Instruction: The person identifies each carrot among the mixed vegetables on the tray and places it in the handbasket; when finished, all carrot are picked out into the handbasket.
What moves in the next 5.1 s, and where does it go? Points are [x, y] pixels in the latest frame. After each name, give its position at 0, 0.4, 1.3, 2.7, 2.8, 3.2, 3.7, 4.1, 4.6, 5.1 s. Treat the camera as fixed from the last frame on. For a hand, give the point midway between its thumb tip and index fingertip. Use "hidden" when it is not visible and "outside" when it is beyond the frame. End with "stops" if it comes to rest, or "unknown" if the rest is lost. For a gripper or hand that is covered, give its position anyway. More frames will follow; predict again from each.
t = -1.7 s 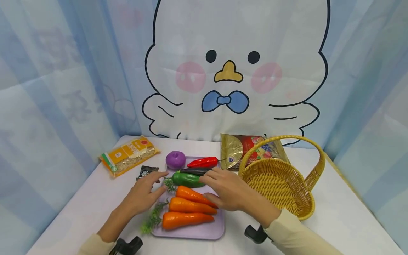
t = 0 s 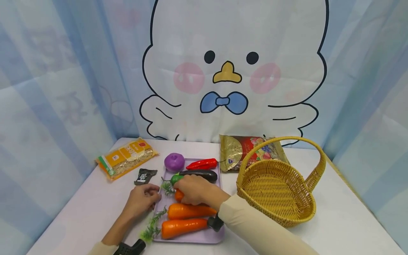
orange carrot with green top: [185, 196] [185, 196] [189, 189] [216, 186] [219, 185] [231, 182] [249, 176] [262, 170] [265, 167] [262, 174]
right hand: [181, 196] [182, 196] [183, 187] [217, 175] [221, 174] [238, 170] [258, 164] [274, 158] [276, 154] [271, 162]

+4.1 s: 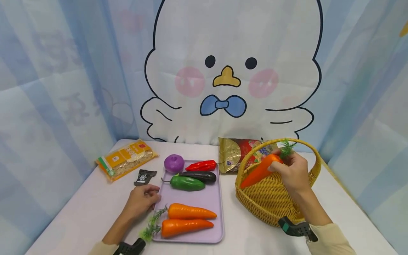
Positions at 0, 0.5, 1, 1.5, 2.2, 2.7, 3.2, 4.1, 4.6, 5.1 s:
orange carrot with green top: [261, 170] [264, 168] [260, 175] [258, 180] [259, 185] [259, 185] [257, 182] [259, 192] stops
right hand: [272, 159] [274, 155] [269, 163] [268, 171] [269, 180] [270, 185] [267, 185] [254, 180] [240, 180] [212, 188]

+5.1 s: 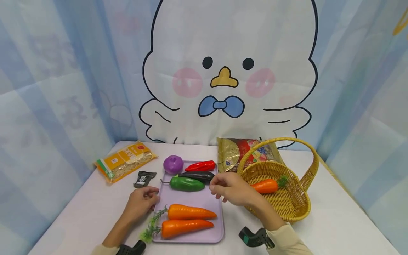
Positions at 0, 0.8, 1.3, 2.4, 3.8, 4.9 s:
orange carrot with green top: [189, 212] [189, 212] [179, 210] [181, 211] [199, 192] [224, 185]
right hand: [212, 188] [176, 203] [170, 210] [176, 210] [192, 190] [227, 178]

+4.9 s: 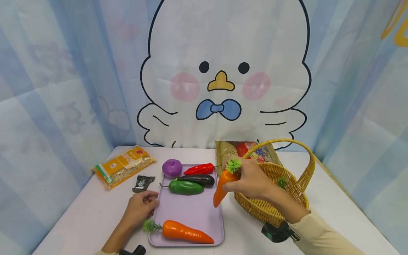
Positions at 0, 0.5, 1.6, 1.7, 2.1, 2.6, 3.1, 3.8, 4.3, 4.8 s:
orange carrot with green top: [223, 186] [248, 176] [262, 184] [262, 184] [264, 186] [264, 192] [263, 191] [260, 190] [265, 191] [265, 191]
right hand: [226, 179] [253, 168] [269, 175] [269, 176] [271, 179] [273, 188] [270, 188] [266, 183] [268, 175] [259, 172]

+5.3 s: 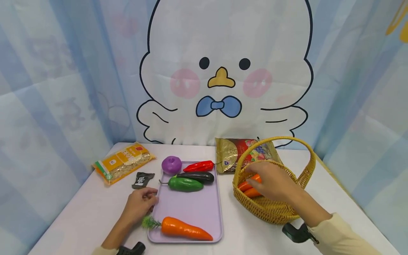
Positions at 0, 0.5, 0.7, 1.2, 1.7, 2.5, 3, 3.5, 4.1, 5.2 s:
orange carrot with green top: [184, 229] [184, 229] [184, 229] [184, 229] [184, 229] [176, 231] [176, 231] [177, 229] [181, 222] [207, 200]
right hand: [247, 176] [228, 188] [218, 193] [196, 207] [178, 219] [170, 231] [172, 230] [177, 229] [178, 222] [202, 196]

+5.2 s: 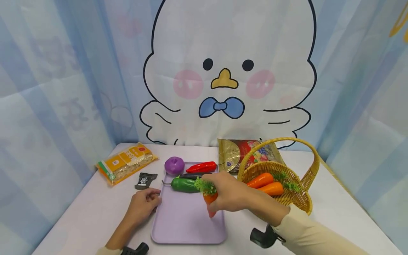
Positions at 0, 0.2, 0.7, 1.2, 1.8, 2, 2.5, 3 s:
orange carrot with green top: [210, 200] [215, 199] [233, 192] [251, 187] [265, 183] [270, 183] [271, 192] hidden
right hand: [205, 196] [213, 192] [235, 187] [258, 183] [274, 180] [279, 181] [280, 190] unknown

